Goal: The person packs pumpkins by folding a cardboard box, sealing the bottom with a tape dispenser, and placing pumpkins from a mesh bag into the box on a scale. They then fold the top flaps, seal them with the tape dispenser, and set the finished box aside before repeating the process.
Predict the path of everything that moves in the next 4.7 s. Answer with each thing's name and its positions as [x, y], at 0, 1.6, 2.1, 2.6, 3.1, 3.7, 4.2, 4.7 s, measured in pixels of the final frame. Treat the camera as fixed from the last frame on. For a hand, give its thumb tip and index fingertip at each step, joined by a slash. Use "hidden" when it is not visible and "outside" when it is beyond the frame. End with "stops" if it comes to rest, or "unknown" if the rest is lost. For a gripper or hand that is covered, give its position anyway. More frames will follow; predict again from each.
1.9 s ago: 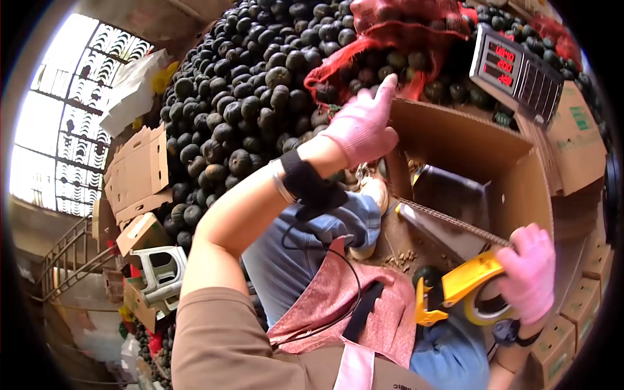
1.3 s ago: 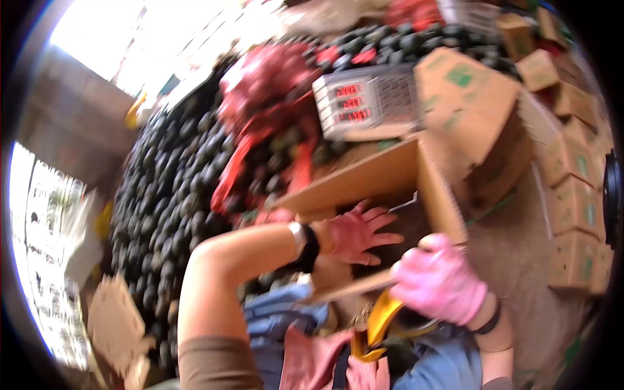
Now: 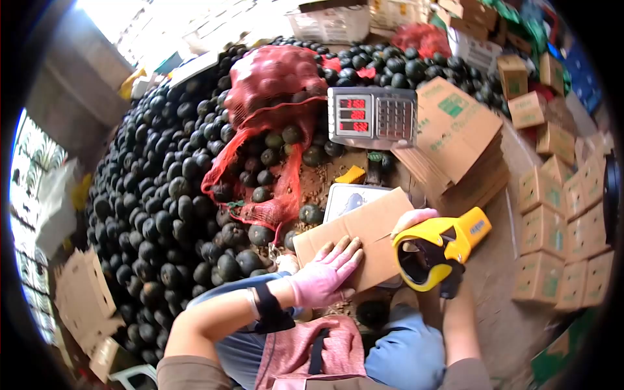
cardboard box with green print: [356, 242] [368, 223] [360, 221] [353, 222] [369, 224] [365, 219] [383, 222] [404, 217]
yellow tape dispenser: [439, 249] [399, 221] [397, 218] [394, 217] [393, 217] [378, 216] [487, 255] [437, 252]
left hand: [350, 285]/[358, 247] [313, 191]/[311, 173] [314, 165]/[341, 188] [337, 188]/[339, 194] [320, 205]/[323, 208] [340, 238]/[338, 178] [344, 243]/[343, 181] [353, 249]/[379, 211]
right hand: [422, 237]/[409, 233] [426, 227]/[407, 203] [417, 229]/[395, 210] [414, 229]/[383, 209] [401, 219]/[375, 207] [409, 219]/[380, 202] [506, 257]/[490, 245] [467, 250]/[449, 240]

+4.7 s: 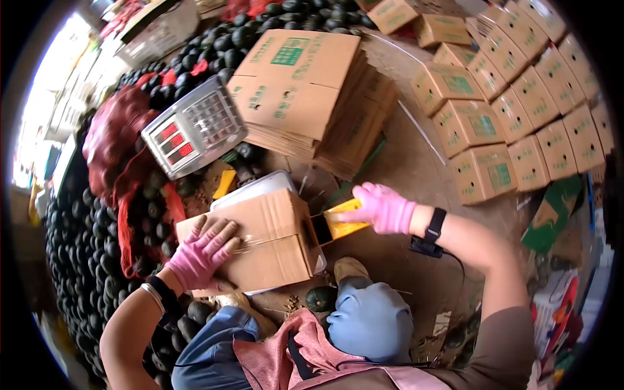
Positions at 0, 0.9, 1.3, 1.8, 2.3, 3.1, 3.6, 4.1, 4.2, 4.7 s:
cardboard box with green print: [252, 242] [248, 255] [234, 252] [232, 254] [226, 256] [226, 256] [227, 289] [230, 322] [233, 291] [258, 234]
yellow tape dispenser: [339, 220] [376, 175] [335, 193] [337, 216] [305, 98] [296, 99] stops
left hand: [234, 289]/[237, 236] [280, 231]/[283, 196] [172, 234]/[198, 235] [189, 271]/[193, 252] [62, 245]/[76, 220] unknown
right hand: [366, 212]/[335, 216] [374, 196]/[361, 190] [317, 228]/[306, 217] [331, 205]/[320, 206] [306, 98]/[322, 90] outside unknown

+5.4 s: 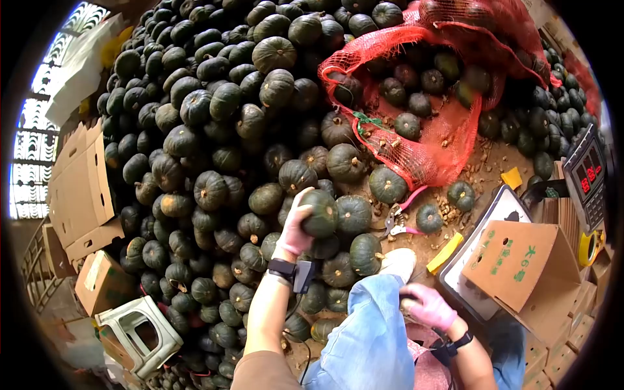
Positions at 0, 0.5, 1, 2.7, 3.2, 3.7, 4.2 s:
dark green pumpkin: [318, 214] [390, 241] [403, 232] hidden [496, 326] hidden hidden
dark green pumpkin: [388, 184] [388, 184] [388, 184] [383, 221] [408, 248] hidden hidden
left hand: [308, 206]/[315, 187] [363, 230]/[358, 212] [370, 224]/[353, 189] [368, 195]/[403, 196] [414, 249]/[422, 244] unknown
right hand: [402, 301]/[397, 289] [399, 238]/[403, 214] [413, 228]/[420, 213] [410, 228]/[416, 208] [501, 374]/[547, 371] unknown

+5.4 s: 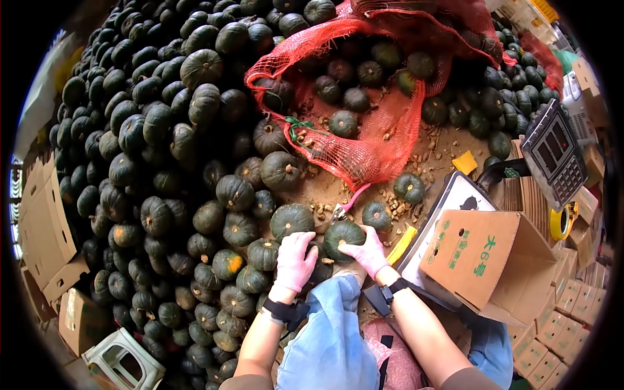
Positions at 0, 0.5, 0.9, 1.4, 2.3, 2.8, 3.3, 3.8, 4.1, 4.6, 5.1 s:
dark green pumpkin: [343, 240] [343, 239] [345, 239] [370, 243] [405, 240] [400, 242] [394, 256] [427, 307] hidden hidden hidden
ribbed gray-green pumpkin: hidden hidden [364, 160] [332, 196] [317, 234] [348, 236] [352, 237] [379, 264] [604, 210] hidden hidden
left hand: [315, 247]/[312, 231] [348, 155]/[349, 160] [382, 177]/[373, 144] [302, 162]/[356, 160] [277, 230]/[328, 208] [300, 219]/[338, 211] [356, 244]/[342, 215] [375, 284]/[366, 226] [395, 272]/[400, 225] [316, 272]/[308, 243] [290, 166]/[264, 155]
right hand: [340, 240]/[349, 230] [334, 250]/[356, 224] [334, 249]/[356, 226] [376, 248]/[380, 221] [403, 254]/[425, 217] [408, 247]/[414, 225] [410, 263]/[394, 230] [444, 325]/[426, 269] unknown

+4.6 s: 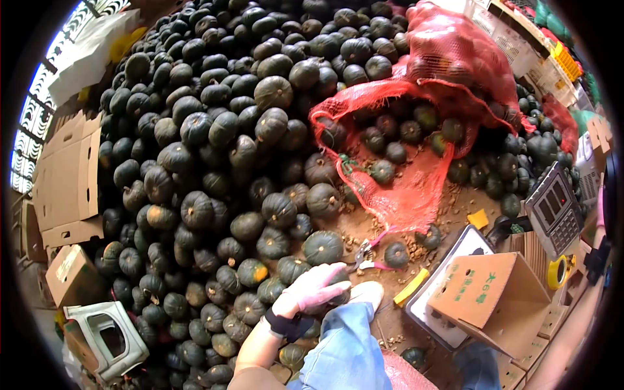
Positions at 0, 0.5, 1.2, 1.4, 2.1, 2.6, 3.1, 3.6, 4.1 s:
dark green pumpkin: [323, 200] [325, 199] [357, 265] [371, 267] [374, 270] stops
green pumpkin with orange spot: [331, 134] [331, 134] [331, 134] [331, 134] [329, 133] [411, 202] [563, 288] hidden hidden
left hand: [346, 286]/[342, 263] [334, 198]/[313, 183] [330, 185]/[318, 160] [332, 178]/[321, 149] [341, 133]/[350, 127] [394, 231]/[412, 218] [484, 324]/[512, 314] [480, 316]/[504, 300] [435, 271]/[435, 212]

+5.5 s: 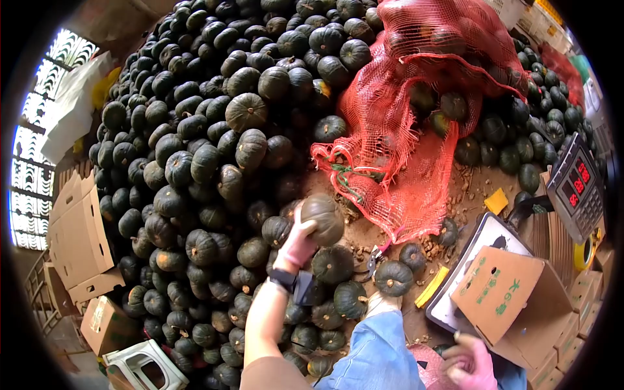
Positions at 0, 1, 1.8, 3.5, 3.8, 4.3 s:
red mesh bag: [392, 156] [392, 156] [393, 147] hidden [400, 137] [400, 137]
brownish-green pumpkin: [320, 219] [540, 312] hidden hidden hidden hidden
olive-green pumpkin: [421, 97] [421, 97] [421, 97] [421, 97] [408, 123] [412, 137]
left hand: [313, 218]/[315, 199] [379, 266]/[371, 231] [428, 106]/[427, 94] unknown
right hand: [448, 371]/[450, 344] [534, 335]/[558, 299] [525, 317]/[526, 285] unknown

